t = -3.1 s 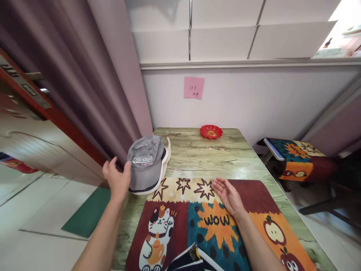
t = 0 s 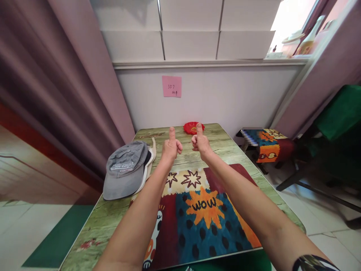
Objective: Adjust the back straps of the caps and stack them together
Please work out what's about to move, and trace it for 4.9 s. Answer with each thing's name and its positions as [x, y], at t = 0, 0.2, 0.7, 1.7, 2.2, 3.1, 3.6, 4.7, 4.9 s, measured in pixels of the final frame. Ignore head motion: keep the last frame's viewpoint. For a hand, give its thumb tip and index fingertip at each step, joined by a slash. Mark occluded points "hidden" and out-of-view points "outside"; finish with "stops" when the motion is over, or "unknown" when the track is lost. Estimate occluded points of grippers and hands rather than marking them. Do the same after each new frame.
gray baseball cap: [126, 169] [126, 169] [126, 169] [129, 168] [154, 143] [187, 152] [186, 152] stops
left hand: [173, 132]/[182, 149] [185, 148]/[184, 159] [174, 161]/[174, 164] [127, 149]/[126, 150] [147, 124]/[145, 126] [185, 164]/[184, 165] [179, 159]/[179, 158] [181, 154]/[181, 149] [182, 154]/[181, 152]
right hand: [196, 126]/[194, 142] [195, 137]/[196, 147] [197, 157]/[198, 165] [196, 158]/[197, 166] [192, 158]/[190, 156] [202, 152]/[202, 147] [204, 153]/[203, 152] [183, 152]/[188, 151] [189, 152]/[189, 151]

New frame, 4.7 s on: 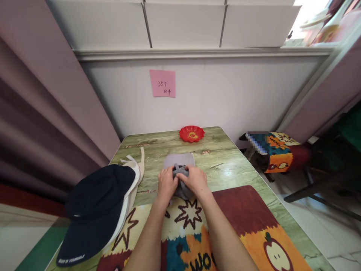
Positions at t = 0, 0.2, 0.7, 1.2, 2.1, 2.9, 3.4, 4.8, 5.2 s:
left hand: [176, 175]/[176, 167] [177, 175]/[176, 172] [176, 170]/[172, 166] [173, 165]/[170, 165] [181, 169]/[180, 163] [159, 159]/[156, 156] [169, 180]/[168, 181] [179, 168]/[178, 162] [178, 168]/[179, 163]
right hand: [178, 174]/[185, 170] [186, 173]/[187, 171] [196, 155]/[197, 155] [189, 159]/[191, 159] [182, 161]/[183, 167] [196, 152]/[194, 154] [187, 175]/[188, 181] [182, 163]/[185, 170] [183, 163]/[184, 168]

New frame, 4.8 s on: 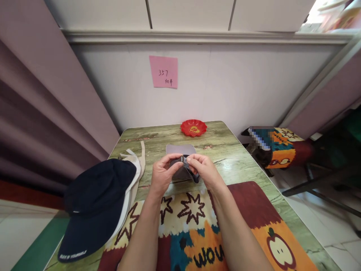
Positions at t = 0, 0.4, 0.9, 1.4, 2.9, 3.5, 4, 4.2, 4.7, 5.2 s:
left hand: [183, 163]/[182, 157] [182, 164]/[183, 158] [184, 166]/[185, 160] [180, 165]/[178, 163] [180, 162]/[179, 166] [176, 167]/[173, 169] [176, 161]/[179, 164] [171, 158]/[179, 162] [180, 166]/[178, 161] [181, 165]/[179, 158]
right hand: [186, 158]/[189, 166] [187, 159]/[188, 164] [187, 160]/[187, 167] [182, 167]/[179, 159] [182, 167]/[178, 160] [192, 161]/[186, 159] [178, 166]/[172, 160] [178, 165]/[175, 161] [185, 157]/[185, 161] [190, 154]/[188, 156]

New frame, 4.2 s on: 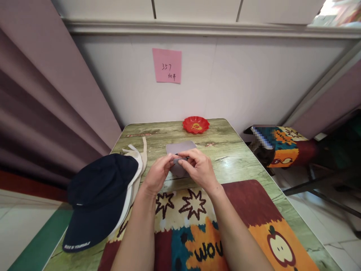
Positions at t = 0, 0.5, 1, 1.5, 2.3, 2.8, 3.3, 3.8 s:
left hand: [174, 154]/[181, 158] [183, 163]/[181, 158] [183, 161]/[181, 154] [184, 162]/[183, 156] [187, 164]/[185, 159] [186, 166]/[187, 161] [187, 166]/[185, 161] [181, 162]/[181, 158]
right hand: [181, 161]/[178, 157] [188, 154]/[187, 158] [193, 151]/[191, 153] [189, 153]/[191, 158] [190, 160]/[191, 163] [191, 164]/[192, 167] [185, 162]/[189, 161] [180, 166]/[180, 155]

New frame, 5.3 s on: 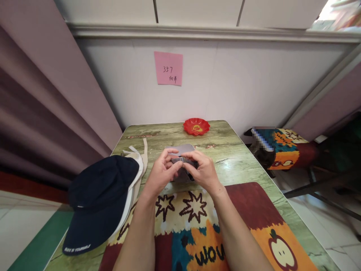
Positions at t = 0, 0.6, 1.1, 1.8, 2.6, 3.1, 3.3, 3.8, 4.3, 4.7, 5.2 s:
gray baseball cap: [183, 163] [181, 162] [182, 162] [183, 162] [182, 162] [181, 163] [182, 163] [183, 162] [181, 163] [181, 164] [183, 171]
left hand: [182, 161]/[178, 155] [186, 166]/[181, 161] [186, 167]/[184, 160] [188, 167]/[184, 159] [188, 164]/[182, 158] [183, 164]/[179, 157] [182, 161]/[180, 155] [181, 160]/[176, 150] [182, 161]/[180, 167] [179, 165]/[175, 171] [157, 171]/[166, 159]
right hand: [184, 163]/[181, 156] [189, 162]/[187, 163] [189, 160]/[188, 162] [189, 159]/[189, 164] [187, 157]/[187, 162] [184, 164]/[183, 154] [184, 163]/[182, 154] [184, 161]/[181, 155] [183, 169]/[180, 160] [187, 165]/[188, 170] [215, 167]/[201, 155]

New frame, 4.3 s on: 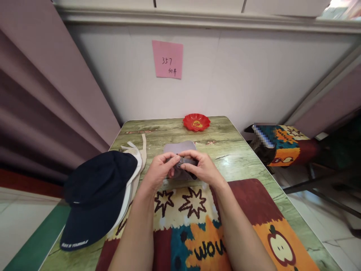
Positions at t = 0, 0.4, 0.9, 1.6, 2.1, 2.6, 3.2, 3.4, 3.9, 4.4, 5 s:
gray baseball cap: [180, 160] [181, 161] [182, 167] [184, 159] [184, 170] [185, 169] [181, 159] [192, 167] [247, 121] [243, 153] [244, 155]
left hand: [181, 157]/[180, 164] [178, 161]/[174, 167] [156, 167]/[165, 155] [161, 151]/[163, 154] [165, 154]/[163, 155] [170, 156]/[167, 160] [156, 147]/[154, 151] [158, 157]/[164, 160] [192, 209]/[192, 197] stops
right hand: [182, 166]/[179, 156] [186, 161]/[187, 166] [215, 164]/[201, 151] [205, 146]/[199, 148] [203, 153]/[202, 154] [197, 157]/[204, 169] [195, 162]/[186, 150] [202, 167]/[201, 158] [267, 122]/[265, 119] [252, 167]/[253, 163] [254, 170]/[258, 171]

